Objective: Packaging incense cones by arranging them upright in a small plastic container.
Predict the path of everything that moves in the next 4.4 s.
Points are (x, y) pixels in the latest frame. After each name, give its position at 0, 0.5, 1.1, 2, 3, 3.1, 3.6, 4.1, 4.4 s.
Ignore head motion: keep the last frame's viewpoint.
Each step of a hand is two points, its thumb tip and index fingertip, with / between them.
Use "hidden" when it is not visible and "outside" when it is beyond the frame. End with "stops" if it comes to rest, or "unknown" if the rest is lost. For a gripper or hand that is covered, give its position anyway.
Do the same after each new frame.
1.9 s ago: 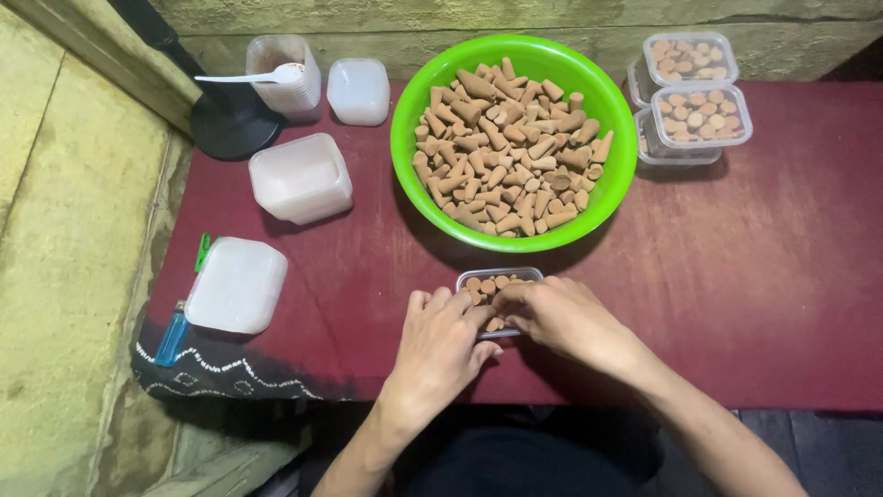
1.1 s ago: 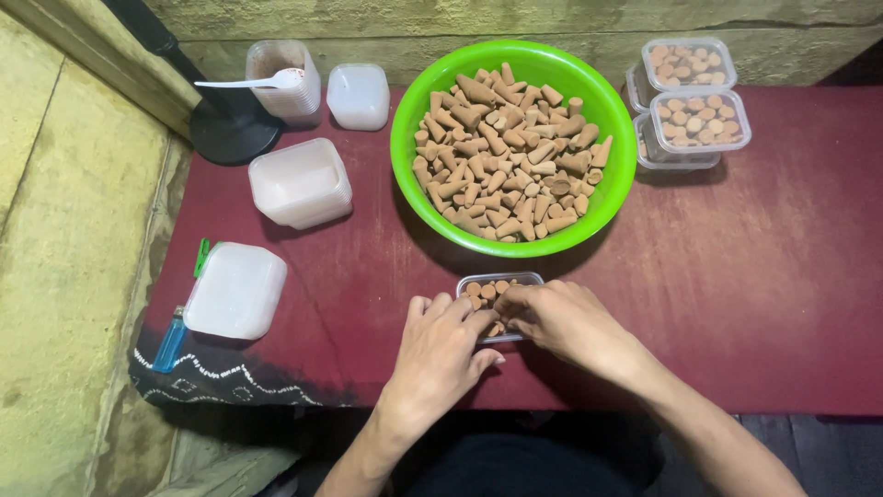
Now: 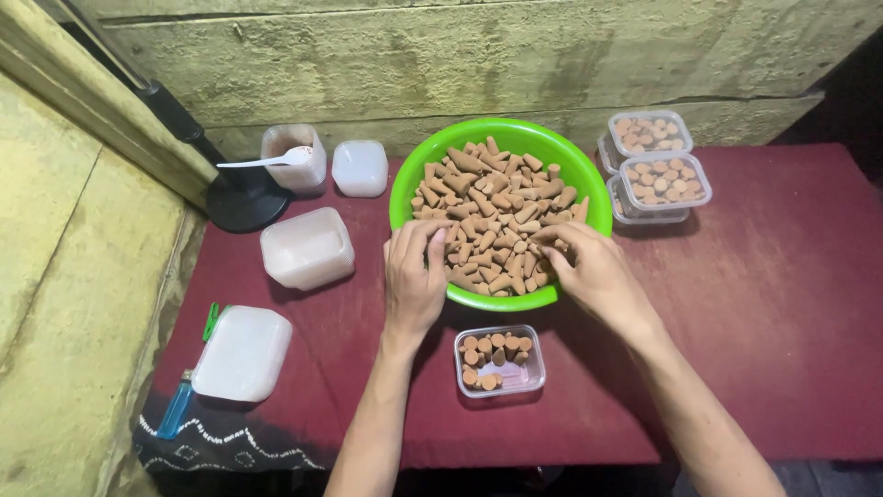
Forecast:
brown incense cone: hidden hidden hidden hidden (487, 259) (487, 262) (484, 247) (491, 276) (497, 332)
left hand: (442, 232)/(450, 226) (442, 240)/(447, 218) (444, 243)/(449, 218) (445, 245)/(452, 223) (490, 273)/(478, 246) (494, 276)/(485, 251) (487, 270)/(483, 252) (493, 298)/(492, 284) (495, 339)/(496, 324)
right hand: (546, 254)/(534, 238) (544, 233)/(534, 220) (575, 217)/(554, 197) (543, 255)/(528, 228) (505, 262)/(495, 241) (499, 267)/(487, 246) (523, 243)/(518, 231) (520, 258)/(515, 241) (511, 304)/(494, 282)

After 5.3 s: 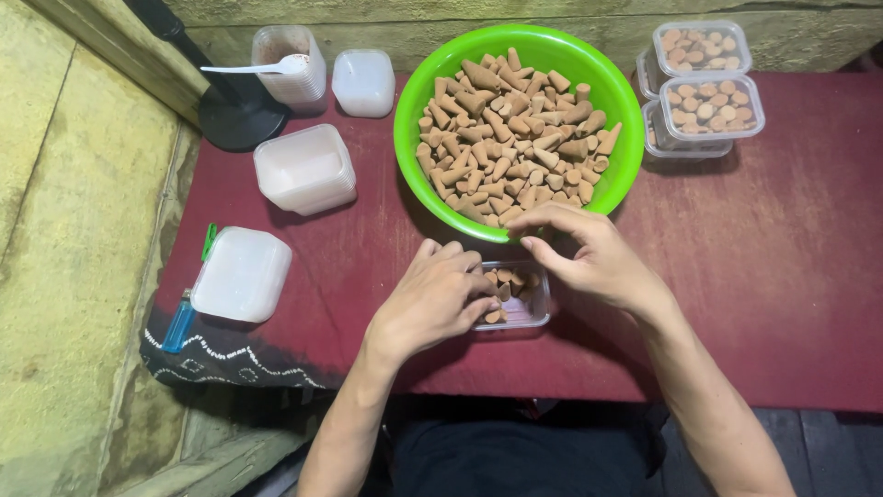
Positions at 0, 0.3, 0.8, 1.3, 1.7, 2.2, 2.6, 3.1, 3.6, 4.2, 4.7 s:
light tan incense cone: hidden hidden hidden hidden hidden hidden hidden (548, 156) (548, 156) (524, 152) (504, 176)
left hand: (490, 308)/(487, 302) (494, 307)/(487, 300) (488, 306)/(485, 301) (495, 306)/(490, 303) (494, 305)/(491, 303) (503, 293)/(495, 294) (506, 266)/(510, 257) (511, 208)/(499, 209) (485, 170)/(497, 150) (501, 177)/(491, 140) (501, 185)/(495, 150)
right hand: (523, 242)/(505, 226) (521, 247)/(505, 232) (514, 277)/(498, 263) (512, 284)/(497, 273) (510, 290)/(502, 283) (511, 303)/(507, 290) (527, 280)/(518, 266) (547, 205)/(551, 175) (575, 158)/(565, 131) (548, 153)/(543, 143) (522, 183)/(518, 157)

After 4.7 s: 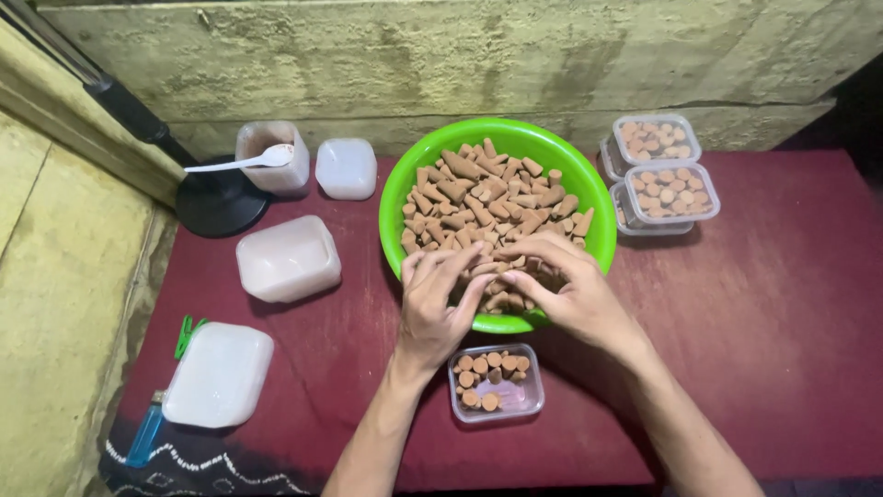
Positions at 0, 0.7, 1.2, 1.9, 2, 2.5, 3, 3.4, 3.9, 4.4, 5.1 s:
light tan incense cone: (490, 268) (494, 328) (489, 389) (478, 390) (478, 389) (480, 384) hidden hidden hidden hidden hidden
left hand: (487, 276)/(480, 246) (473, 282)/(460, 260) (478, 389)/(478, 364) (468, 414)/(479, 358) (466, 414)/(477, 356) (465, 410)/(476, 354) (470, 401)/(484, 356) (470, 400)/(483, 356) (474, 404)/(479, 347) (482, 407)/(489, 350) (477, 415)/(477, 343)
right hand: (508, 276)/(502, 253) (504, 335)/(500, 325) (506, 397)/(485, 395) (492, 396)/(490, 400) (498, 395)/(496, 399) (495, 389)/(492, 393) (495, 385)/(491, 376) (494, 373)/(496, 382) (508, 384)/(506, 373) (511, 390)/(508, 375) (486, 382)/(486, 394)

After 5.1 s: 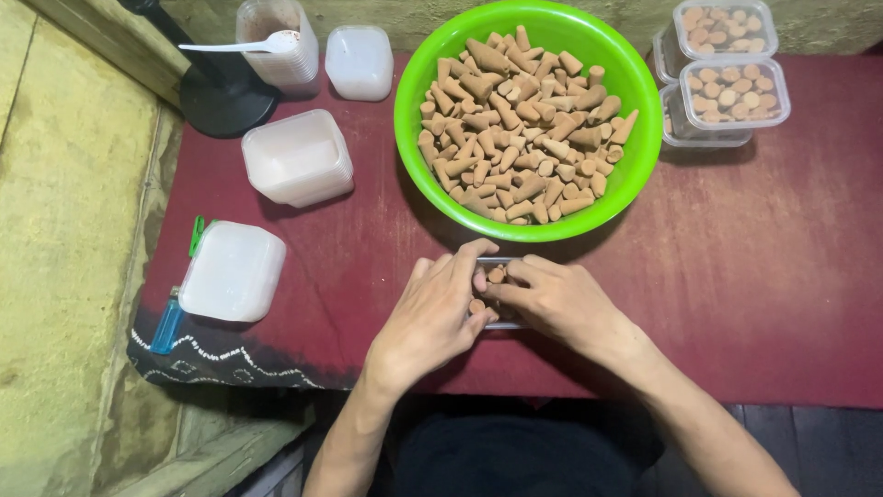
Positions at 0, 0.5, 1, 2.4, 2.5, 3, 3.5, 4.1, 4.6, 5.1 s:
left hand: (488, 323)/(494, 249) (490, 324)/(494, 245) (486, 322)/(491, 245) (480, 320)/(487, 239) (480, 318)/(488, 237) (474, 313)/(487, 239) (477, 318)/(494, 257) (474, 310)/(491, 254) stops
right hand: (500, 290)/(499, 302) (507, 289)/(510, 301) (524, 306)/(529, 300) (503, 301)/(485, 294) (501, 300)/(487, 294) (499, 294)/(508, 302) (508, 294)/(514, 297) (507, 324)/(514, 319) (502, 313)/(497, 298) (508, 313)/(504, 299)

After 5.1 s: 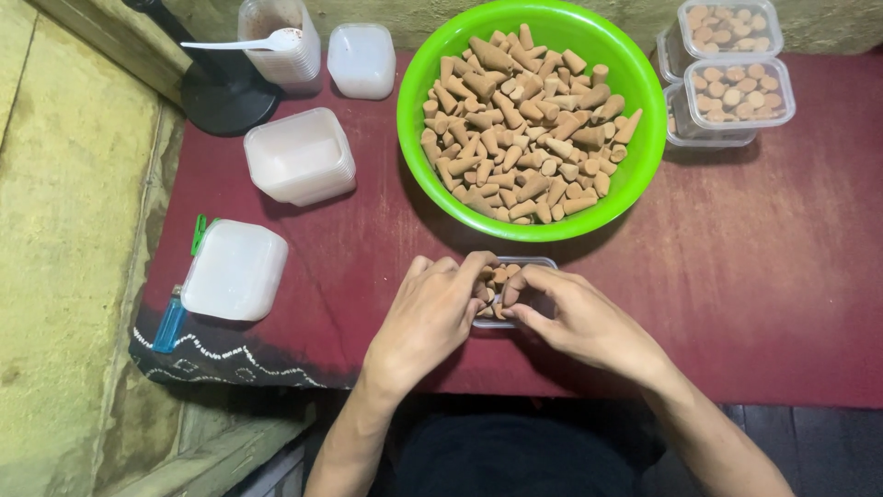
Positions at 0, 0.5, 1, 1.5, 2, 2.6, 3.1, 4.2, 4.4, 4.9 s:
brown incense cone: hidden hidden hidden hidden hidden hidden hidden (553, 148) (554, 141) (508, 178)
left hand: (476, 309)/(492, 265) (478, 307)/(490, 270) (477, 307)/(490, 272) (494, 324)/(504, 263) (488, 319)/(501, 268) (481, 320)/(497, 280) (494, 326)/(511, 264) (497, 154)/(499, 126) (483, 151)/(488, 122) (488, 153)/(489, 124)
right hand: (509, 313)/(505, 299) (508, 314)/(504, 301) (509, 313)/(491, 287) (511, 318)/(493, 287) (528, 304)/(534, 312) (514, 300)/(527, 314) (518, 309)/(524, 312) (580, 153)/(566, 131) (567, 153)/(553, 135) (528, 196)/(514, 182)

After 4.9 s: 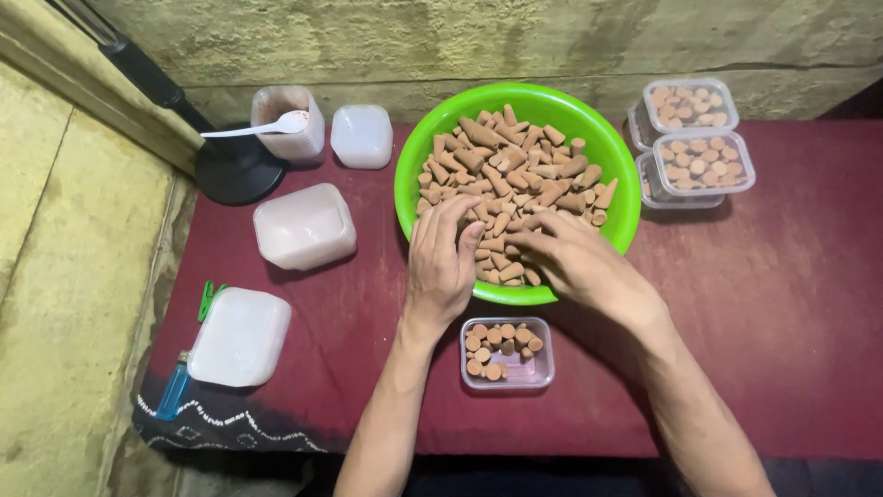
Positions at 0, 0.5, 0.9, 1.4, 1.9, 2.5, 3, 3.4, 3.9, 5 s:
brown incense cone: (499, 242) (498, 339) (501, 354) (497, 350) (498, 352) (500, 354) (503, 355) (505, 357) (515, 360) hidden
left hand: (480, 225)/(480, 198) (486, 225)/(487, 211) (487, 226)/(488, 211) (490, 227)/(488, 208) (490, 226)/(486, 208) (491, 227)/(487, 207) (492, 228)/(486, 207) (492, 227)/(486, 207) (492, 228)/(486, 208) (544, 313)/(547, 300)
right hand: (519, 258)/(506, 245) (509, 350)/(490, 330) (512, 362)/(506, 348) (511, 364)/(511, 360) (509, 365)/(510, 361) (505, 363)/(508, 354) (511, 366)/(521, 367) (518, 366)/(514, 354) (528, 369)/(520, 354) (536, 380)/(537, 372)

